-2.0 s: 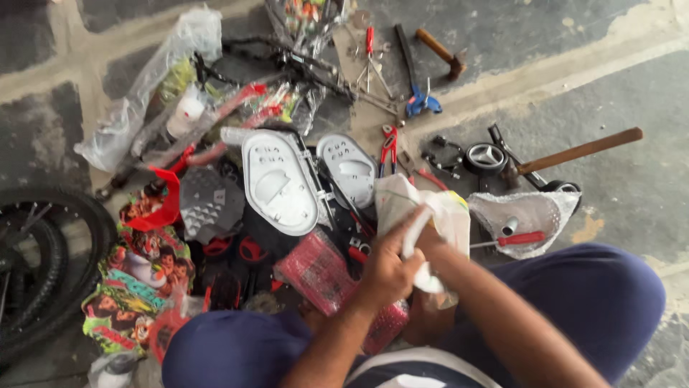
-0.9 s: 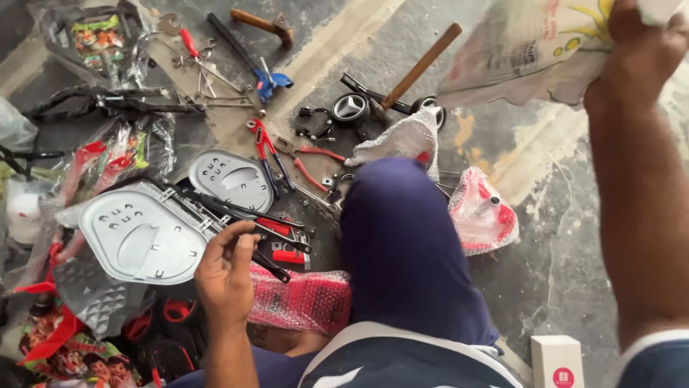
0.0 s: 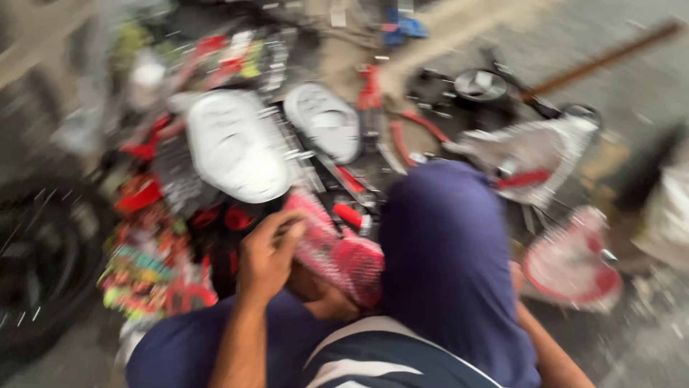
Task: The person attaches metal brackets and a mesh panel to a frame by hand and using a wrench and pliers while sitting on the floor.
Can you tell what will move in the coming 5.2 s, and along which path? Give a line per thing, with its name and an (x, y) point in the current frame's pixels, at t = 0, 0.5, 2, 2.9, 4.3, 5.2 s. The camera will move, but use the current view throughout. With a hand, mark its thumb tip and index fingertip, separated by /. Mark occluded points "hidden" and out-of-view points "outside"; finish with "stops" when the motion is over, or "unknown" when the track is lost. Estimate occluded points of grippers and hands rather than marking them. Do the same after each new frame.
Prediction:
black bicycle carrier rack with grey footrests: (274, 145) (274, 145) (207, 280) (157, 378) (157, 360) (170, 354)
small silver wrench: hidden hidden (348, 184) (244, 295) (257, 318) (202, 331)
left hand: (300, 223)/(300, 212) (290, 214)/(291, 203) (182, 378)/(157, 306) outside outside outside
right hand: (477, 260)/(481, 262) (474, 250)/(476, 251) (330, 161)/(322, 150) (248, 303)/(245, 279) (272, 319)/(262, 308) (206, 337)/(202, 309)

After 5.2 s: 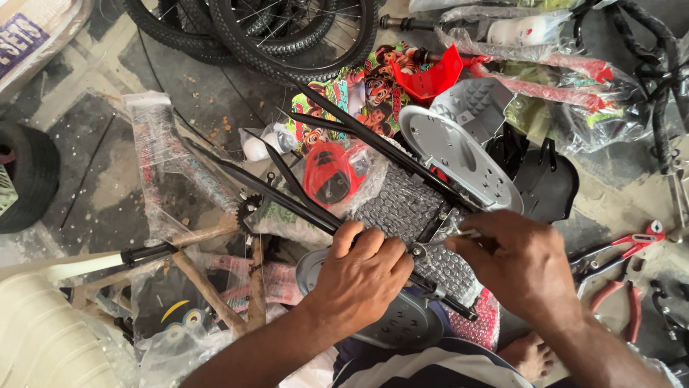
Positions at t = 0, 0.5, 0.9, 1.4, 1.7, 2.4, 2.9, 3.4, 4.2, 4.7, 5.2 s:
black bicycle carrier rack with grey footrests: (409, 216) (413, 218) (416, 216) (355, 230) (344, 236) (427, 217) stops
small silver wrench: (450, 237) (451, 259) (445, 251) outside hidden hidden hidden (496, 249) (471, 246) (470, 246) (479, 240)
red-handled combination pliers: (627, 289) (627, 289) (627, 289) (627, 289) (639, 240) (626, 222) (604, 189) (420, 190) (392, 238) (394, 239) (388, 237)
left hand: (401, 271)/(395, 267) (399, 271)/(405, 253) (397, 272)/(415, 246) (328, 286)/(334, 262) (331, 291)/(329, 262) (464, 236)/(453, 206) (555, 292)/(554, 205) (380, 219)/(406, 198) (358, 238)/(366, 210) (358, 242)/(361, 204) (350, 246)/(351, 214)
right hand: (451, 245)/(467, 228) (474, 267)/(475, 262) (461, 254)/(467, 248) (682, 216)/(676, 207) (636, 239)/(634, 240) (484, 240)/(472, 235) (592, 240)/(556, 227) (520, 268)/(513, 248) (487, 247)/(486, 231) (491, 250)/(486, 235) (503, 236)/(502, 222)

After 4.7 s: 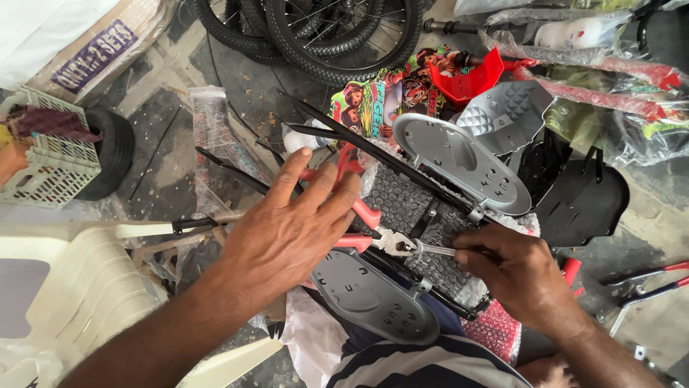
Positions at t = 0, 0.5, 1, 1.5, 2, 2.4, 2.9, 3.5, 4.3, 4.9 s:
small silver wrench: (444, 251) (453, 246) (454, 239) (449, 238) (425, 227) (425, 230) (426, 270) (420, 239) (432, 252) (421, 242)
red-handled combination pliers: (371, 235) (367, 234) (361, 237) (363, 238) (363, 236) (363, 237) (360, 238) stops
left hand: (327, 228)/(335, 195) (321, 231)/(327, 204) (321, 233)/(337, 196) (320, 231)/(330, 193) (325, 228)/(348, 181) (349, 243)/(336, 196) (328, 219)/(342, 191) (340, 230)/(339, 193) (328, 222)/(341, 192) (327, 224)/(338, 191)
right hand: (462, 256)/(461, 242) (474, 244)/(477, 231) (481, 237)/(479, 222) (470, 233)/(467, 221) (443, 226)/(439, 212) (432, 219)/(429, 206) (445, 283)/(446, 275) (437, 235)/(442, 225) (446, 247)/(454, 238) (429, 235)/(438, 230)

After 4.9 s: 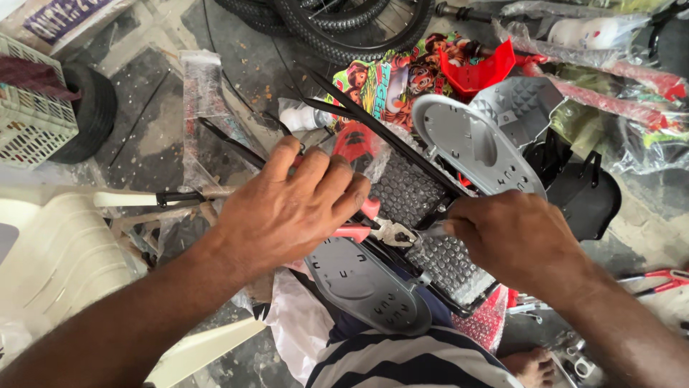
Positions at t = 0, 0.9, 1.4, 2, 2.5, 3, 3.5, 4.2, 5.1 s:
small silver wrench: (435, 231) (448, 244) (432, 233) (449, 247) (430, 236) (431, 238) (414, 293) (449, 270) (447, 268)
red-handled combination pliers: (369, 225) (365, 226) (365, 224) (366, 227) (366, 228) (367, 227) (373, 210) (378, 245) (381, 234)
left hand: (342, 206)/(357, 172) (338, 205)/(353, 174) (338, 205)/(351, 172) (335, 204)/(351, 173) (337, 205)/(352, 171) (339, 202)/(355, 171) (344, 182)/(344, 165) (328, 217)/(347, 182) (331, 219)/(348, 167)
right hand: (444, 225)/(453, 220) (467, 245)/(473, 240) (446, 228)/(458, 222) (476, 253)/(478, 245) (441, 223)/(450, 211) (444, 231)/(460, 223) (428, 316)/(435, 316) (472, 287)/(474, 278) (467, 283)/(470, 273)

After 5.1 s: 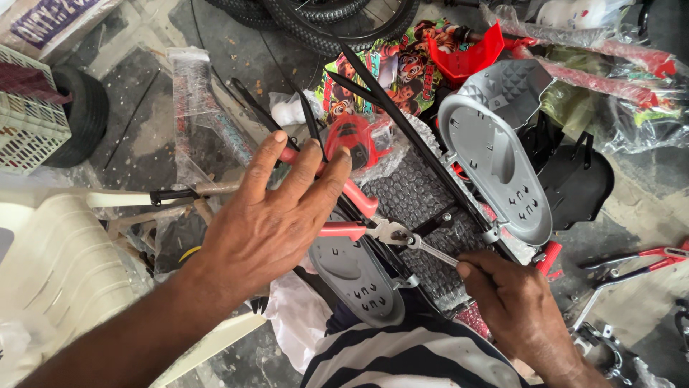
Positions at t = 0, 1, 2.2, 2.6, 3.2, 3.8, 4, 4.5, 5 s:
small silver wrench: (439, 254) (428, 263) (428, 241) (426, 244) (422, 239) (421, 244) stops
left hand: (317, 211)/(330, 159) (335, 204)/(356, 171) (334, 203)/(347, 168) (327, 204)/(347, 171) stops
right hand: (459, 268)/(463, 258) (445, 280)/(446, 275) (444, 250)/(446, 237) (446, 260)/(441, 241) (467, 257)/(433, 227) (457, 282)/(437, 242) (453, 278)/(431, 238) (456, 269)/(425, 231) (455, 288)/(426, 236)

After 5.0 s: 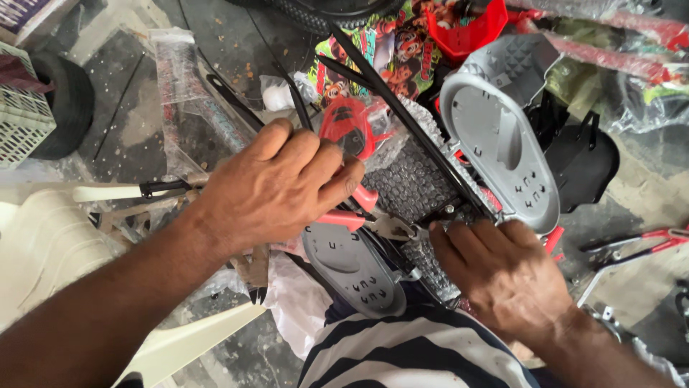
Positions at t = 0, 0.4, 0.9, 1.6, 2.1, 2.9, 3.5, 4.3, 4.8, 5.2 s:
small silver wrench: (424, 233) (424, 236) (429, 251) (426, 240) (425, 238) (421, 267) (466, 292) (435, 255) (445, 260) (433, 286)
red-handled combination pliers: (366, 216) (365, 217) (365, 220) (361, 220) (361, 219) (361, 223) (356, 227) (357, 228) (364, 231) (378, 225)
left hand: (329, 186)/(352, 157) (327, 187)/(353, 159) (328, 184)/(347, 158) (327, 189)/(346, 162) (327, 189)/(345, 163) (326, 196)/(346, 165) (325, 196)/(340, 169) (327, 200)/(343, 173) (328, 199)/(338, 170) (332, 191)/(337, 167)
right hand: (463, 276)/(432, 224) (457, 266)/(435, 229) (439, 271)/(435, 239) (456, 254)/(441, 237) (441, 249)/(438, 235) (424, 294)/(428, 303) (473, 309)/(474, 294) (462, 264)/(465, 249) (474, 279)/(476, 273) (446, 302)/(449, 297)

